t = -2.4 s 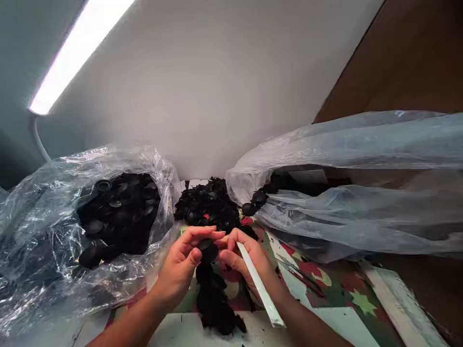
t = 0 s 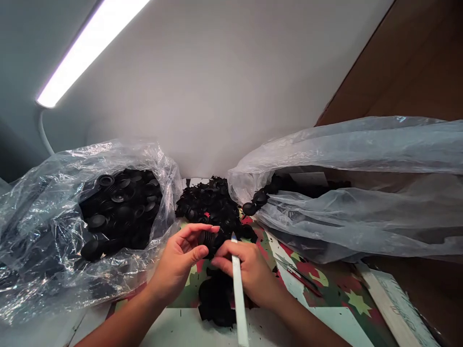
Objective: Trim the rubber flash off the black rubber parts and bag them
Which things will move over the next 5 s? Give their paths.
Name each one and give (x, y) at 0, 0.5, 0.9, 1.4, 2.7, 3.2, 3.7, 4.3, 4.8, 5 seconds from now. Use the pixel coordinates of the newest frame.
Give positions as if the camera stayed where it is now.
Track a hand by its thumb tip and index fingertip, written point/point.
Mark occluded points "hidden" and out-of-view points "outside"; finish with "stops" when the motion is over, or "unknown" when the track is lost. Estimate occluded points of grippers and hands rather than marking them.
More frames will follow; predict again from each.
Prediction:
white flat trimming tool: (239, 293) (269, 290) (237, 290) (267, 288) (260, 270) (239, 288) (254, 282) (234, 283) (235, 295) (241, 302)
bunch of black rubber caps: (210, 241) (218, 244) (212, 246) (216, 245) (137, 180) hidden hidden hidden hidden hidden
bunch of black rubber caps: (216, 302) (216, 302) (216, 302) (216, 302) (216, 302) (218, 288) (214, 251) (209, 256) (207, 257) (204, 259)
left hand: (210, 246)/(210, 229) (219, 252)/(216, 237) (213, 243)/(207, 249) (218, 253)/(219, 235) (149, 173)/(146, 170) (217, 263)/(225, 261) (217, 259)/(215, 230) (216, 266)/(221, 249) (214, 266)/(217, 258) (213, 266)/(216, 262)
right hand: (210, 257)/(217, 268) (224, 244)/(224, 260) (211, 258)/(212, 255) (221, 244)/(223, 263) (227, 239)/(222, 247) (225, 259)/(221, 268) (235, 237)/(229, 234) (220, 253)/(215, 253) (223, 261)/(218, 267) (217, 262)/(223, 277)

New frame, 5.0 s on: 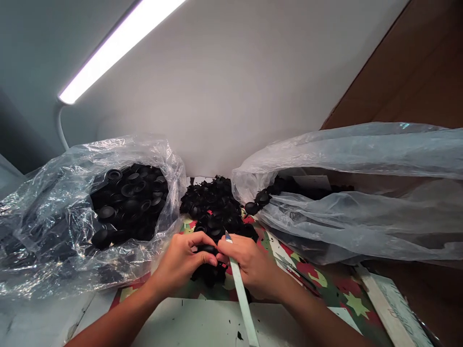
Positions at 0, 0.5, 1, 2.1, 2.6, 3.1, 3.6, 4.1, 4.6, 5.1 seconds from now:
white flat trimming tool: (241, 293) (245, 291) (237, 283) (265, 270) (256, 279) (237, 284) (240, 294) (234, 306) (234, 292) (262, 288)
bunch of black rubber caps: (208, 252) (203, 245) (209, 248) (218, 244) (220, 253) (215, 250) (212, 248) (212, 254) (207, 237) (217, 242)
left hand: (216, 258)/(218, 254) (212, 240)/(205, 241) (221, 255)/(217, 251) (222, 246)/(219, 234) (212, 251)/(228, 257) (220, 251)/(226, 238) (206, 250)/(221, 246) (213, 243)/(210, 249) (211, 239)/(211, 230) (219, 245)/(218, 231)
right hand: (219, 255)/(224, 269) (225, 251)/(228, 270) (223, 246)/(218, 250) (226, 237)/(225, 249) (227, 244)/(212, 244) (218, 252)/(220, 251) (211, 252)/(221, 257) (221, 263)/(219, 286) (207, 255)/(209, 254) (224, 240)/(225, 250)

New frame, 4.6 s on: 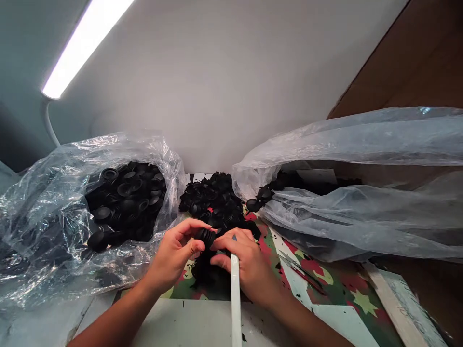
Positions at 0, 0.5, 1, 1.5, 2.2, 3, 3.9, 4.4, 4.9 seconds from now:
white flat trimming tool: (236, 295) (266, 291) (260, 285) (269, 269) (271, 261) (245, 288) (240, 299) (237, 304) (238, 293)
bunch of black rubber caps: (206, 237) (217, 242) (179, 225) (139, 174) hidden hidden hidden hidden hidden
bunch of black rubber caps: hidden hidden hidden hidden (221, 251) (214, 252) (206, 252) (202, 243) (208, 247)
left hand: (210, 240)/(210, 230) (218, 246)/(217, 231) (190, 224)/(197, 211) (152, 167)/(151, 166) (206, 240)/(217, 245) (221, 261)/(229, 247) (214, 259)/(212, 260) (202, 240)/(197, 238) (211, 246)/(208, 250)
right hand: (206, 256)/(209, 255) (224, 240)/(226, 251) (224, 239)/(227, 249) (237, 230)/(235, 240) (239, 223)/(222, 229) (212, 262)/(226, 258) (219, 256)/(223, 269) (216, 260)/(222, 275) (216, 250)/(214, 244)

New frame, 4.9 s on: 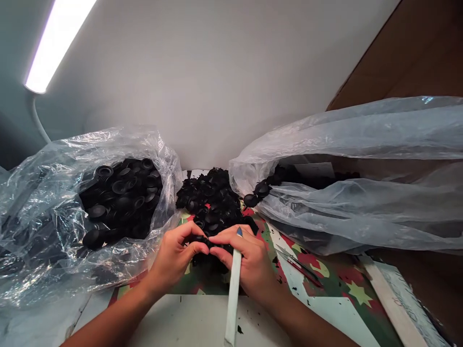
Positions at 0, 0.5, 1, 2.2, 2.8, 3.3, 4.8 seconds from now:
white flat trimming tool: (234, 289) (237, 293) (245, 270) (234, 282) (239, 296) (225, 308) (271, 271)
bunch of black rubber caps: (203, 244) (205, 248) (216, 252) (209, 243) (203, 253) (208, 256) (210, 245)
left hand: (207, 243)/(204, 246) (207, 241)/(203, 248) (211, 257)/(210, 249) (208, 246)/(210, 248) (219, 262)/(215, 263) (210, 236)/(207, 249) (214, 250)/(209, 242)
right hand: (212, 247)/(210, 241) (216, 235)/(215, 248) (231, 220)/(228, 235) (219, 236)/(215, 233) (210, 252)/(222, 271) (213, 268)/(217, 288) (224, 240)/(225, 246)

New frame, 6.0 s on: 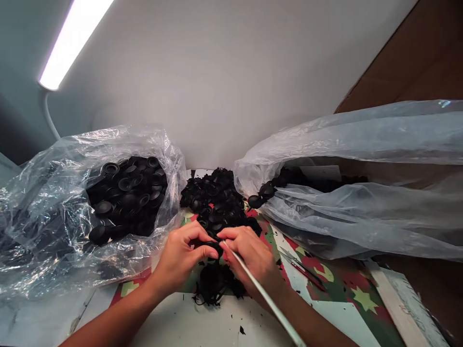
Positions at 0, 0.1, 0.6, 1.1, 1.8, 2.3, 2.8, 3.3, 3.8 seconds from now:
white flat trimming tool: (260, 291) (279, 274) (253, 237) (262, 226) (244, 240) (256, 232) (269, 241) (288, 236) (275, 245)
bunch of black rubber caps: (211, 248) (208, 245) (214, 242) (209, 233) (212, 238) (216, 245) (150, 199) hidden hidden
left hand: (221, 249)/(212, 252) (217, 246)/(211, 246) (222, 253)/(215, 235) (206, 226)/(213, 226) (206, 224)/(214, 244) (213, 232)/(213, 247) (166, 197)/(164, 190) (195, 226)/(194, 231) (210, 248)/(215, 250)
right hand: (228, 243)/(223, 253) (233, 234)/(234, 246) (220, 236)/(221, 246) (236, 224)/(229, 247) (217, 242)/(212, 238) (222, 239)/(223, 255) (247, 234)/(226, 247) (283, 217)/(241, 231) (238, 228)/(237, 231)

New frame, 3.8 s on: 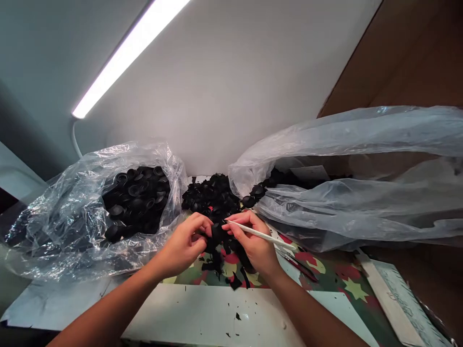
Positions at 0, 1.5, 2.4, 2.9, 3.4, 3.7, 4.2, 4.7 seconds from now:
white flat trimming tool: (260, 234) (224, 260) (212, 288) (218, 293) (238, 251) (223, 270) (226, 252) (224, 254)
bunch of black rubber caps: (216, 235) (210, 240) (207, 240) (206, 231) (213, 236) (212, 232) (209, 235) (208, 241)
left hand: (205, 240)/(209, 240) (209, 247)/(218, 238) (214, 224)/(212, 237) (202, 215)/(205, 223) (209, 229)/(220, 225) (219, 240)/(216, 225) (214, 236)/(216, 240) (205, 241)/(216, 241)
right hand: (229, 221)/(230, 225) (219, 241)/(219, 245) (211, 247)/(215, 265) (205, 261)/(212, 280) (221, 235)/(219, 232) (226, 235)/(221, 244) (217, 234)/(223, 240) (213, 241)/(228, 254)

